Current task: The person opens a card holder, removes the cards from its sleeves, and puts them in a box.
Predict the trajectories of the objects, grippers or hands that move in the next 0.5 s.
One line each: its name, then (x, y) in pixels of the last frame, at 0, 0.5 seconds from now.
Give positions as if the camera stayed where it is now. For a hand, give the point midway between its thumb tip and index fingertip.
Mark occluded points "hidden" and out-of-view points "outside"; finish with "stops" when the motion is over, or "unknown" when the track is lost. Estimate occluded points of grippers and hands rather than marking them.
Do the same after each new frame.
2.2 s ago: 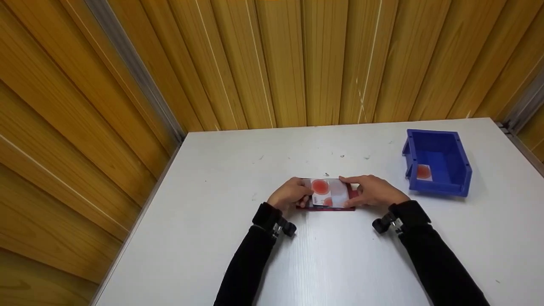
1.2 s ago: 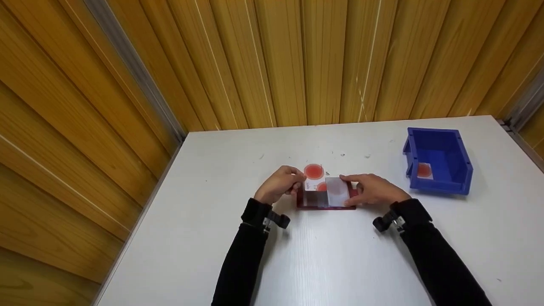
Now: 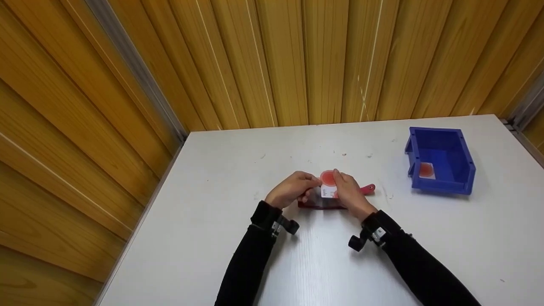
white card with red circles: (331, 184) (344, 172)
right hand: (336, 177) (350, 168)

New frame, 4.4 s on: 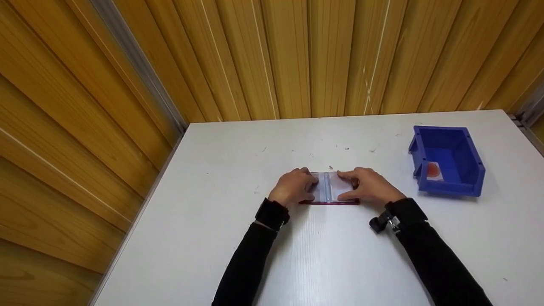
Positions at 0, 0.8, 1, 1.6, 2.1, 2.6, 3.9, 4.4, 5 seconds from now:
left hand: (320, 194) (320, 194) (320, 194) (320, 195) (320, 195) (323, 179) (318, 181) (337, 188) (340, 194)

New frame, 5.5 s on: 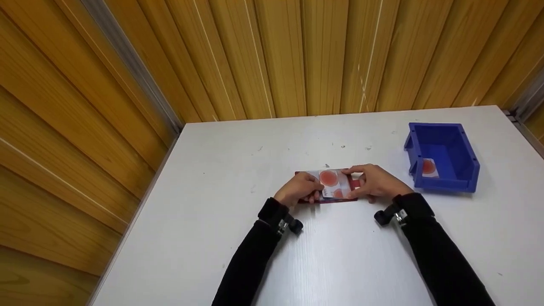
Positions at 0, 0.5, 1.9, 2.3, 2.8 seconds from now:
white card with red circles: (332, 184) (316, 177) (325, 174) (330, 171) hidden
left hand: (328, 193) (312, 185) (322, 184) (324, 184) unknown
right hand: (348, 187) (349, 187) (334, 172) (341, 170) unknown

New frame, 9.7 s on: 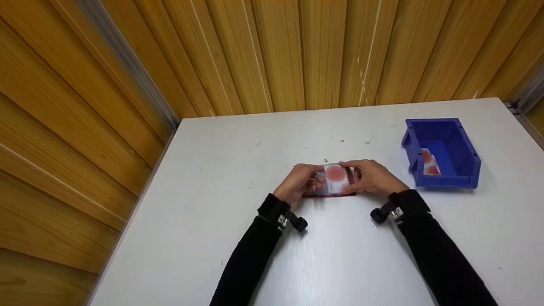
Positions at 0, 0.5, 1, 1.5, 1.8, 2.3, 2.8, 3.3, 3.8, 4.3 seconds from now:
white card with red circles: (337, 178) (338, 179) (338, 178) (329, 179) (318, 179) (317, 168) (315, 157) (328, 166) (333, 166) (376, 141)
left hand: (330, 173) (330, 173) (336, 187) (325, 188) (313, 187) (311, 178) (309, 169) (322, 177) (329, 178) (318, 183)
right hand: (345, 180) (345, 180) (345, 180) (345, 181) (345, 181) (344, 181) (344, 179) (336, 157) (341, 162) (391, 138)

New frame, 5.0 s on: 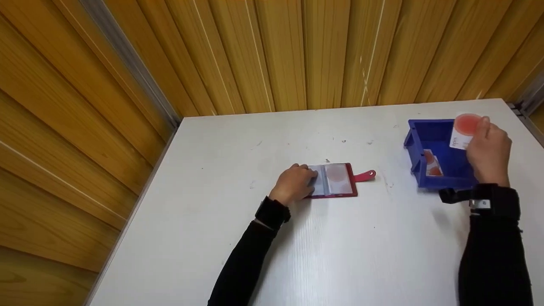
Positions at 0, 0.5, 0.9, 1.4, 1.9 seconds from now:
white card with red circles: (466, 131) (429, 147) (427, 155) (428, 157) hidden
right hand: (485, 134) (439, 149) (433, 162) (433, 159) (430, 134)

